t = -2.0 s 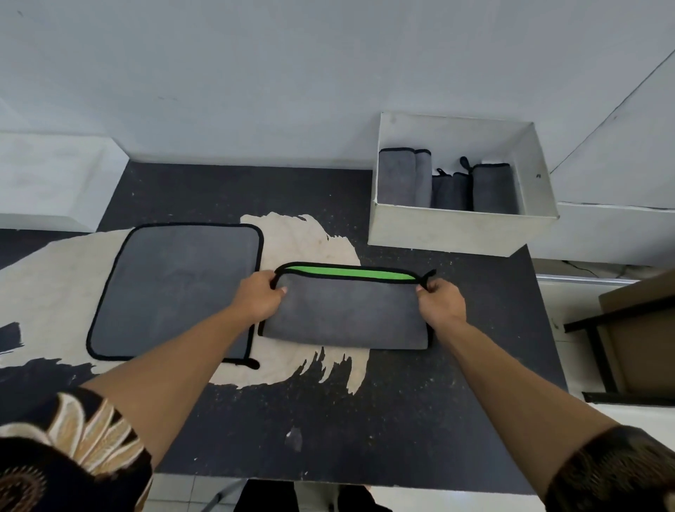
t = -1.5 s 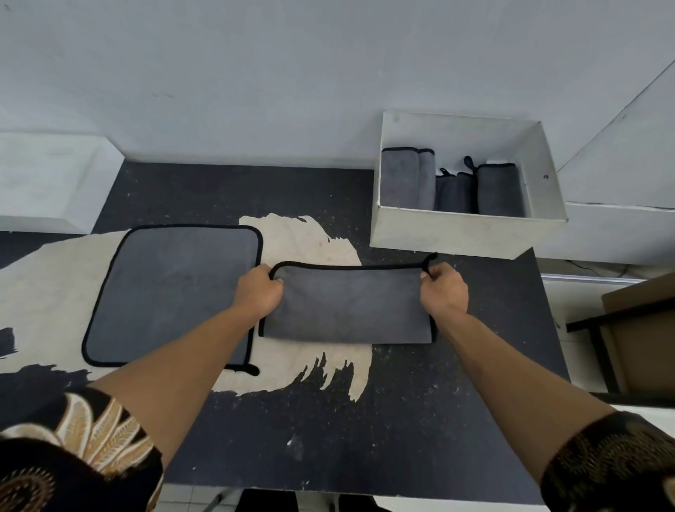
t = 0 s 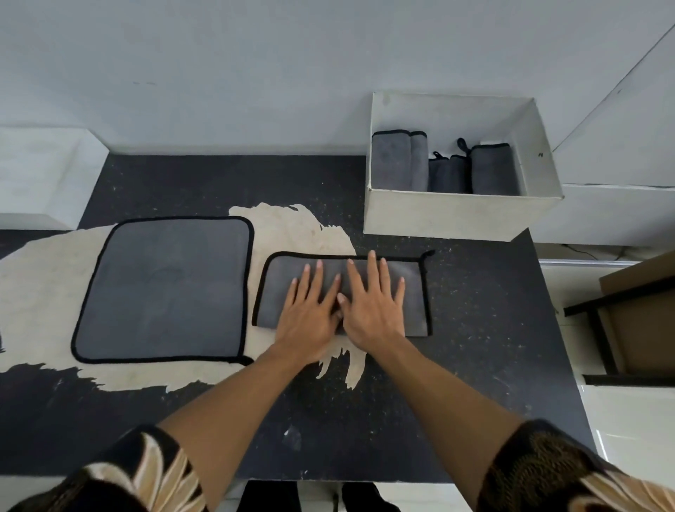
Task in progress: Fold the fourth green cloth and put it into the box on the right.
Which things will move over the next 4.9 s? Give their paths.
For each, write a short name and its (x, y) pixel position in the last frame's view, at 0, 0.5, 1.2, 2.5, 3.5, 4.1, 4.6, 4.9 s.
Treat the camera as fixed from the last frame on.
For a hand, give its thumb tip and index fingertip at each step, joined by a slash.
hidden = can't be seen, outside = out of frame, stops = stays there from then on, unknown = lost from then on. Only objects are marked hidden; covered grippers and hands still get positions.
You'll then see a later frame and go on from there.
gray cloth with green underside: (343, 295) (340, 296) (353, 320) (320, 305) (306, 319) (307, 321) (314, 317) (306, 318)
left hand: (343, 307)/(337, 271) (283, 296)/(261, 273) (292, 320)/(270, 304) (300, 285)/(292, 286) (285, 331)/(263, 335) (273, 324)/(248, 321) (306, 324)/(281, 284) (302, 334)/(293, 293)
right hand: (342, 291)/(354, 258) (391, 296)/(423, 271) (429, 328)/(442, 336) (300, 336)/(302, 326) (317, 284)/(321, 268) (317, 276)/(327, 248) (320, 329)/(343, 289) (312, 333)/(319, 292)

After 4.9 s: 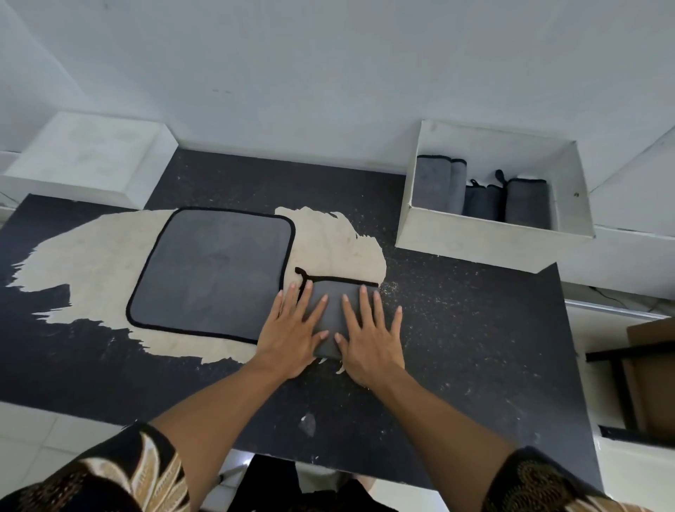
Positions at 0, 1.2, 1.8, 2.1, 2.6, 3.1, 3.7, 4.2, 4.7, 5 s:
gray cloth with green underside: (334, 316) (351, 333) (363, 344) (348, 341) (324, 321) (326, 322) (329, 326) (332, 316) (399, 233) (471, 182)
left hand: (328, 330)/(325, 291) (373, 294)/(358, 296) (396, 310)/(382, 278) (374, 292)/(366, 288) (306, 298)/(306, 301) (315, 290)/(309, 296) (329, 312)/(308, 321) (339, 302)/(333, 309) (394, 226)/(381, 228) (463, 178)/(449, 178)
right hand: (337, 331)/(349, 294) (387, 346)/(393, 343) (388, 340)/(393, 330) (386, 345)/(390, 337) (319, 359)/(318, 344) (320, 374)/(310, 350) (341, 325)/(354, 326) (325, 322)/(338, 320) (405, 222)/(404, 229) (471, 179)/(477, 176)

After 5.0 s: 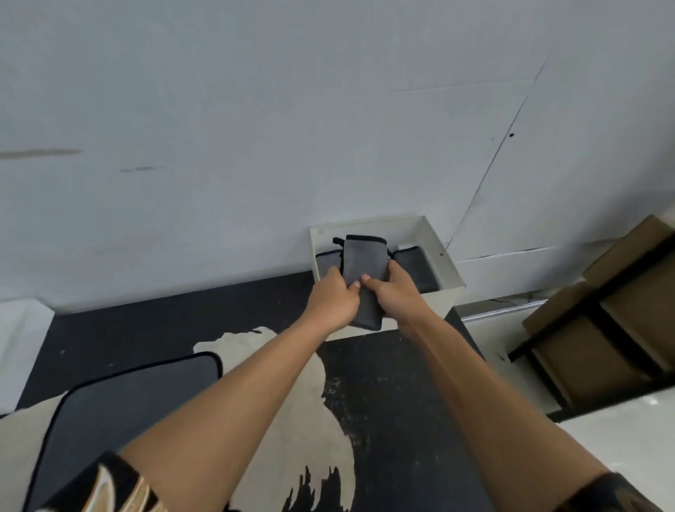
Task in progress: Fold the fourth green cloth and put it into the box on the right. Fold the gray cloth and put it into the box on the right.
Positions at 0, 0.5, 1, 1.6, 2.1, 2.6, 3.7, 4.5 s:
gray cloth with green underside: (365, 279) (383, 269) stops
gray cloth with black trim: (121, 431) (121, 431) (121, 431) (121, 431) (155, 446) (158, 439) (178, 435) (186, 447)
left hand: (358, 278)/(348, 280) (375, 272)/(369, 274) (369, 280)/(358, 269) (320, 273)/(312, 273) (76, 501)/(36, 506) (56, 509)/outside (80, 482)/(79, 482) (83, 509)/(69, 487)
right hand: (364, 277)/(368, 271) (398, 260)/(397, 262) (401, 271)/(399, 268) (357, 255)/(356, 251) (205, 451)/(230, 424) (206, 477)/(218, 467) (234, 451)/(235, 458) (247, 449)/(263, 447)

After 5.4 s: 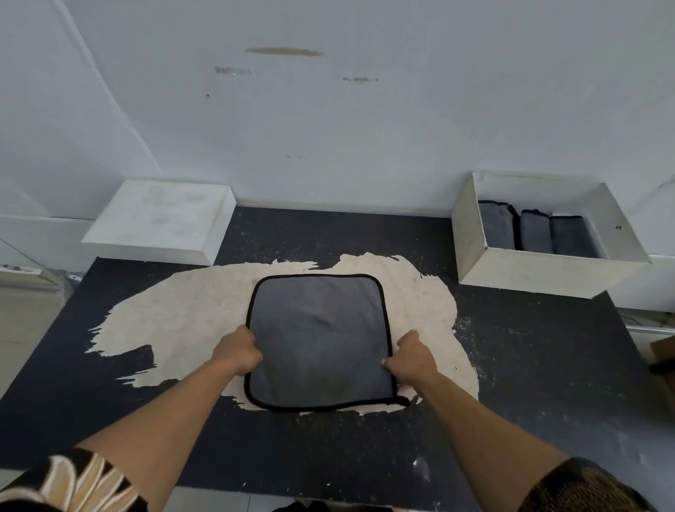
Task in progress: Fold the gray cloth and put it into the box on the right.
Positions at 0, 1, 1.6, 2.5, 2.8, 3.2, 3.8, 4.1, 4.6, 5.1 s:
gray cloth with black trim: (320, 341) (331, 340) (320, 340) (331, 356) (330, 354) (330, 351) (326, 349) (327, 347) (338, 336) (341, 321)
left hand: (257, 357)/(251, 344) (280, 363)/(252, 342) (283, 411)/(272, 383) (243, 402)/(257, 408) (280, 343)/(278, 335) (276, 344)/(243, 334) (265, 336)/(239, 325) (261, 331)/(263, 335) (263, 301)/(260, 290) (278, 301)/(277, 277)
right hand: (385, 360)/(402, 345) (390, 367)/(394, 363) (380, 365)/(384, 353) (401, 381)/(405, 366) (401, 378)/(411, 362) (393, 348)/(407, 338) (387, 338)/(401, 329) (391, 330)/(398, 332) (405, 324)/(405, 336) (401, 297)/(400, 287)

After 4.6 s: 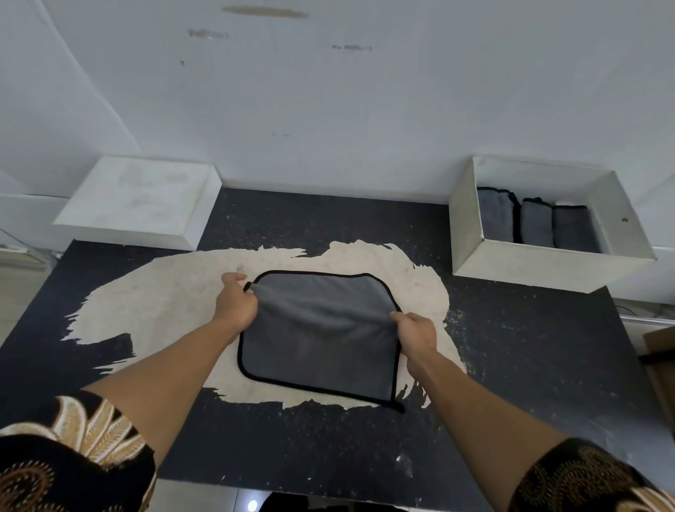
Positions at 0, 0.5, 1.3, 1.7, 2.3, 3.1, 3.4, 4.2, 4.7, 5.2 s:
gray cloth with black trim: (321, 331) (323, 314) (320, 260) (320, 255) (324, 271) (324, 332) (325, 332) (326, 332) (324, 332) (321, 327)
left hand: (246, 291)/(243, 279) (260, 291)/(260, 265) (240, 230)/(241, 227) (236, 235)/(236, 237) (231, 225)/(234, 240) (260, 333)/(248, 341) (261, 335)/(254, 337) (253, 351)/(230, 336) (390, 310)/(387, 301) (413, 305)/(379, 314)
right hand: (393, 317)/(393, 330) (390, 290)/(389, 279) (408, 244)/(395, 239) (400, 249)/(400, 246) (414, 241)/(415, 250) (383, 327)/(404, 326) (391, 342)/(409, 329) (398, 340)/(419, 330) (395, 334)/(407, 339) (384, 332)/(385, 329)

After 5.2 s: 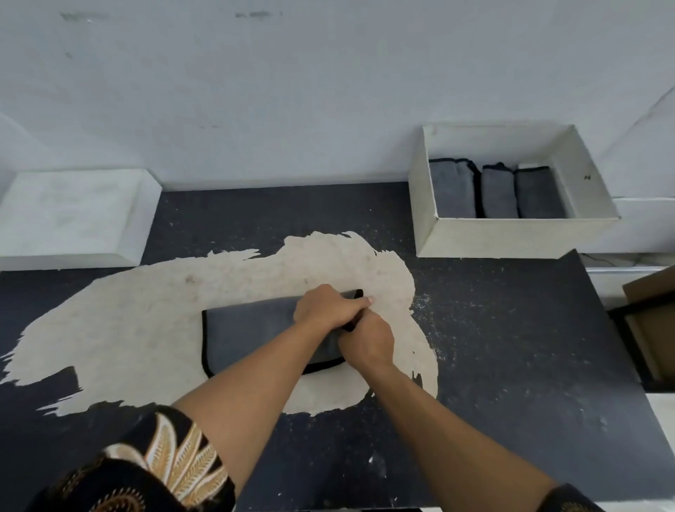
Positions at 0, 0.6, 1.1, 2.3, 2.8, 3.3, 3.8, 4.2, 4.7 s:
gray cloth with black trim: (276, 334) (238, 332) (245, 342) (248, 340) (269, 341) (277, 344) (255, 337) (256, 337) (261, 336)
left hand: (372, 297)/(339, 310) (226, 326)/(212, 335) (214, 351)/(212, 357) (230, 342)/(224, 311) (280, 306)/(286, 296) (299, 300)/(286, 287) (235, 310)/(234, 314) (240, 310)/(225, 302) (257, 341)/(253, 339)
right hand: (344, 330)/(346, 326) (221, 353)/(212, 351) (249, 306)/(247, 299) (257, 344)/(281, 308) (305, 336)/(318, 329) (307, 338)/(310, 317) (246, 367)/(253, 351) (240, 362)/(249, 358) (253, 354)/(284, 329)

